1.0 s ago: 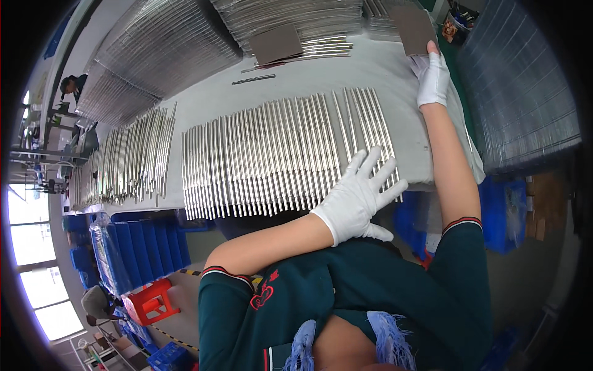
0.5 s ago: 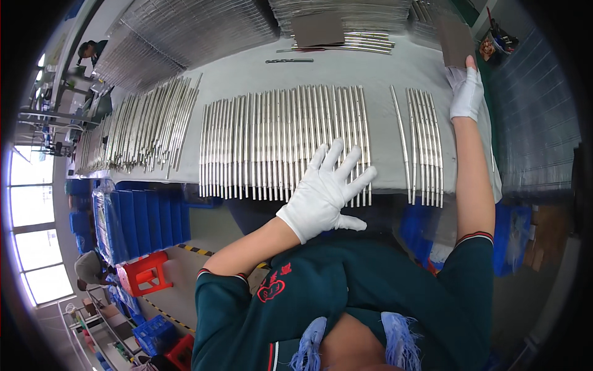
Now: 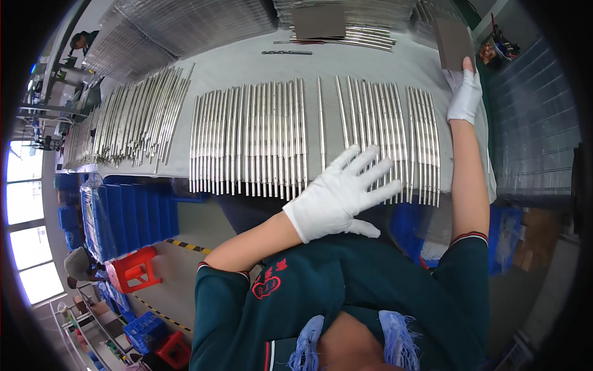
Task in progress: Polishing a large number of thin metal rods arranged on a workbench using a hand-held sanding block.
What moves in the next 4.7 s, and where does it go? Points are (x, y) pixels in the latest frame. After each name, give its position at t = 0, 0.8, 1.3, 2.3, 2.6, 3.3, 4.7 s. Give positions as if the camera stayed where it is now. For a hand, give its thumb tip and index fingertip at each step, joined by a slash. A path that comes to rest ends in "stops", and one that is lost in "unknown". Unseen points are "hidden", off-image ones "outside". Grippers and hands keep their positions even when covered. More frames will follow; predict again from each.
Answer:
brown sanding block: (455, 44) (452, 44) (451, 45) (454, 47) (458, 48) (456, 48) (465, 51)
row of thin shiny metal rods: (320, 137) (309, 134) (307, 136) (300, 133) (311, 133) (324, 130) (326, 132)
left hand: (371, 233)/(393, 179) (321, 212)/(302, 145) (316, 206)/(292, 145) (198, 137)/(209, 107) (167, 126)/(215, 100) (299, 167)/(283, 116) (365, 200)/(357, 129)

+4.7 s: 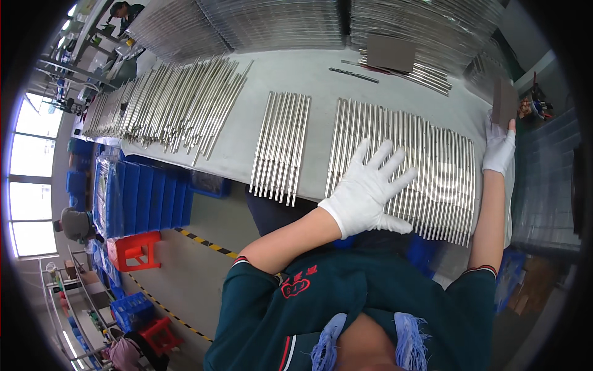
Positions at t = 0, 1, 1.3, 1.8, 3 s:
brown sanding block: (505, 104) (505, 104) (508, 106) (516, 109) (478, 104)
row of thin shiny metal rods: (380, 162) (388, 167) (376, 163) (388, 167) (364, 165)
left hand: (405, 232)/(407, 164) (396, 237)/(402, 172) (373, 223)/(375, 163) (437, 246)/(456, 196) (390, 215)/(392, 156)
right hand: (511, 118)/(505, 110) (512, 119)/(506, 111) (515, 122)/(507, 114) (520, 128)/(511, 118) (485, 110)/(499, 104)

